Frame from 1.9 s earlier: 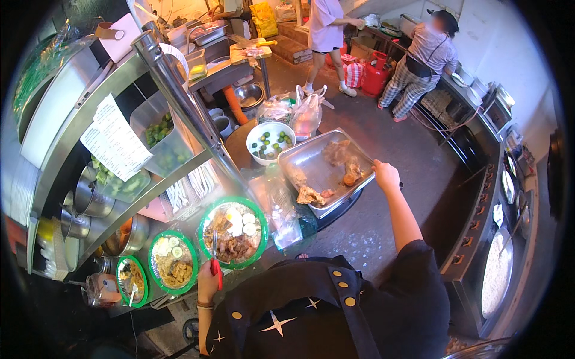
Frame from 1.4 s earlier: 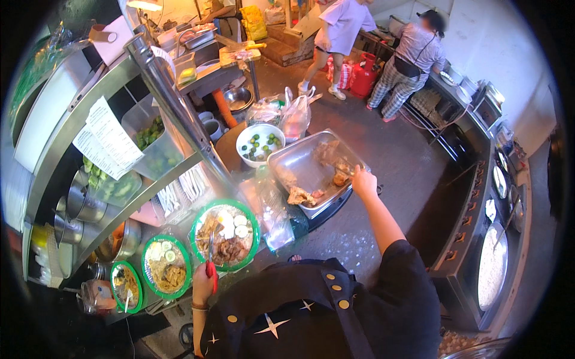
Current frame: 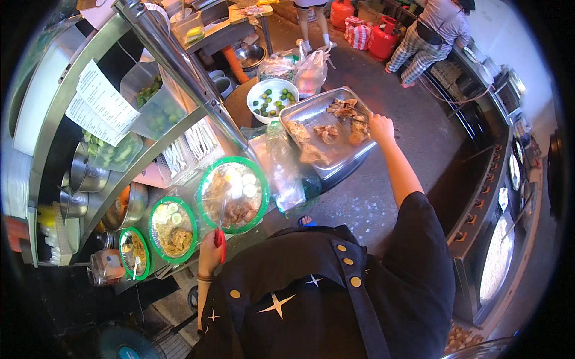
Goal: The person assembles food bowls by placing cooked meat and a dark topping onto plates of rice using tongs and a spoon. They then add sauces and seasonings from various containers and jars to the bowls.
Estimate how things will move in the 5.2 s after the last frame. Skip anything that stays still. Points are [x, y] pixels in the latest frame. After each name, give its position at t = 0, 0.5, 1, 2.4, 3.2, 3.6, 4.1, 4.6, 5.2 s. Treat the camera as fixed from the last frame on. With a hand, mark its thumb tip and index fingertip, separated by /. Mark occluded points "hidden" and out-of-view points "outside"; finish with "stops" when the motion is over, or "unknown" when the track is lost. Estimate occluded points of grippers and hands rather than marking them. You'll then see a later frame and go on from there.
metal tongs: [362, 116] [371, 113] [267, 184] [262, 200] [267, 202] [263, 207] [262, 204] [265, 200] [266, 207]
red-handled scissors: [221, 235] [224, 240] [243, 227] [230, 227] [250, 232] [246, 231] [245, 230] [251, 221] [253, 227]
piece of cooked meat: [344, 109] [345, 100] [240, 161] [238, 187] [243, 204] [243, 205] [243, 203] [243, 198] [247, 202]
left hand: [223, 241]/[219, 236] [226, 244]/[222, 238] [247, 249]/[244, 218] [224, 236]/[214, 223] [252, 247]/[252, 236] [249, 243]/[252, 239] [249, 239]/[251, 239] [253, 238]/[255, 222] [255, 235]/[257, 235]
right hand: [371, 125]/[373, 118] [383, 125]/[381, 120] [288, 189]/[277, 187] [284, 200]/[275, 202] [293, 203]/[288, 198] [288, 206]/[286, 198] [289, 203]/[286, 194] [289, 206]/[285, 195] [288, 212]/[286, 205]

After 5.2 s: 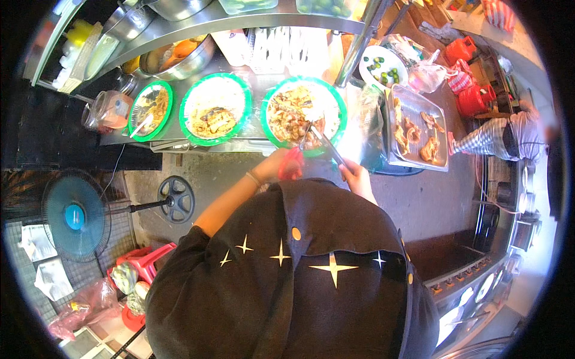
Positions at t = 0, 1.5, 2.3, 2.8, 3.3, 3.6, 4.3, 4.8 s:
metal tongs: [331, 149] [449, 148] [441, 160] [428, 156] stops
red-handled scissors: [296, 157] [316, 134] [386, 110] [397, 108] [412, 137] stops
steel pot of dark topping: [180, 7] [180, 7] [180, 7] [180, 7] [180, 7] [180, 7] outside [151, 46]
left hand: [301, 166]/[300, 167] [323, 146]/[326, 136] [379, 115]/[384, 101] [404, 126]/[403, 111] [380, 120]/[381, 109] [112, 104]/[113, 99] [171, 1]/[185, 10] [136, 77]/[156, 86]
right hand: [339, 167]/[340, 160] [440, 160]/[446, 160] [433, 172]/[443, 166] [411, 155]/[424, 152] [446, 173]/[453, 163] [454, 121]/[465, 108] [234, 69]/[234, 46] [183, 66]/[203, 48]

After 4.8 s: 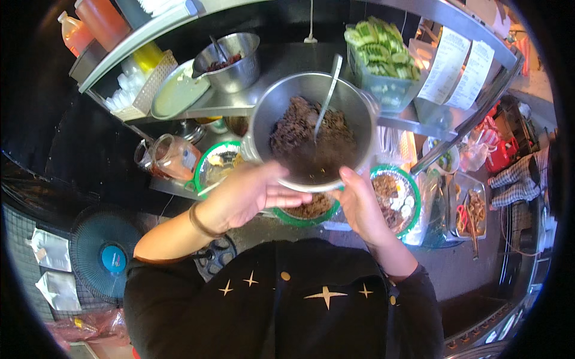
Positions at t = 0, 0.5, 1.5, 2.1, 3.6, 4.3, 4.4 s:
steel pot of dark topping: [311, 132] [334, 222] [355, 189] [364, 197] [341, 191] [367, 197] [369, 198]
metal spoon: [327, 99] [336, 215] [331, 201] [304, 162] [319, 201] [281, 175] [284, 176]
left hand: [284, 161]/[297, 174] [326, 196]/[338, 186] [317, 195]/[315, 190] [279, 162]/[276, 159] [303, 198]/[304, 194] [265, 175]/[266, 174] [265, 178]/[267, 177]
right hand: [346, 167]/[344, 143] [385, 214]/[365, 204] [393, 191]/[382, 182] [399, 203]/[390, 195] [379, 193]/[371, 187] [398, 204]/[395, 198] [399, 206]/[396, 200]

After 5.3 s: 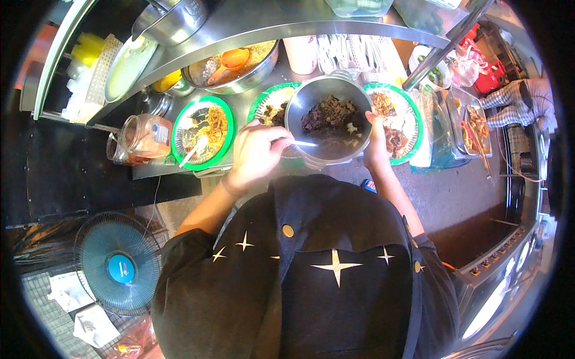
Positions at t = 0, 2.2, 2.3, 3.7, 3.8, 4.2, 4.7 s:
steel pot of dark topping: [330, 120] [255, 1] outside outside stops
metal spoon: [307, 144] outside stops
left hand: [288, 142]/[289, 138] [198, 173]/[183, 157] [203, 174]/[189, 160] [91, 43]/[88, 44] [91, 45]/[89, 46] [71, 63]/[72, 63] [182, 100]/[202, 95]
right hand: [370, 113]/[358, 110] outside/[303, 5] outside/[302, 1] [355, 171]/[352, 161] [339, 170]/[339, 161] [322, 158]/[323, 140] [178, 141]/[181, 88]

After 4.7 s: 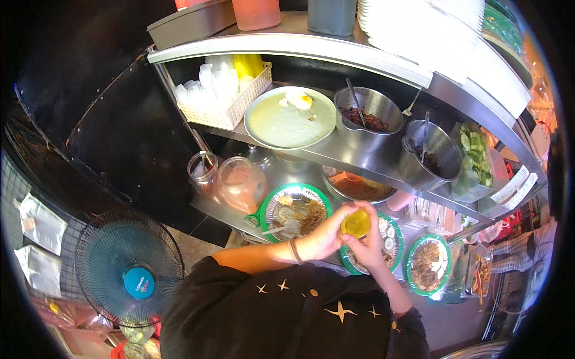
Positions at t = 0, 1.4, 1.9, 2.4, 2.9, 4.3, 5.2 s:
small yellow cup: [356, 223] [380, 266] [371, 268] [375, 266] [381, 268] [426, 283] [432, 293]
squeeze bottle of dark sauce: [332, 15] hidden hidden hidden hidden outside [342, 232]
left hand: [352, 209]/[364, 213] [372, 260]/[370, 260] [367, 260]/[363, 260] [372, 257]/[371, 252] [378, 262]/[384, 250] outside [361, 253]/[413, 260]
right hand: [340, 241]/[359, 201] [364, 280]/[381, 251] [361, 281]/[375, 254] [363, 277]/[378, 254] [368, 277]/[381, 257] [408, 290]/[422, 276] [417, 297]/[436, 283]

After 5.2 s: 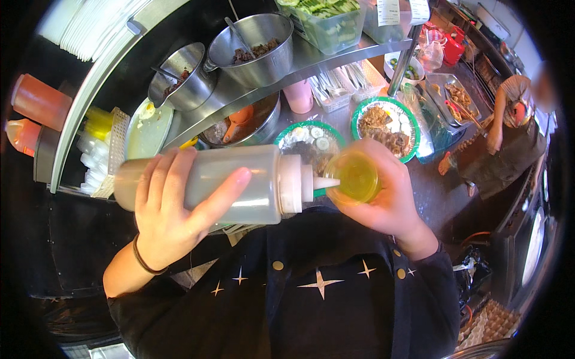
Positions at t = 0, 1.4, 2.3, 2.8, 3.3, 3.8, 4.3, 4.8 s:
small yellow cup: [352, 177] [340, 178] [312, 125] [350, 169] [366, 194] [389, 203] [402, 181] [412, 211]
squeeze bottle of dark sauce: [216, 186] [200, 176] [43, 144] [44, 82] hidden hidden hidden hidden
left hand: [205, 201]/[243, 172] [203, 189]/[228, 168] [55, 157]/[40, 115] unknown
right hand: [335, 194]/[343, 163] [323, 196]/[330, 168] [294, 146]/[294, 116] [332, 183]/[339, 162] [347, 202]/[358, 185] [374, 206]/[388, 193] [391, 180]/[404, 170] [402, 209]/[413, 205]

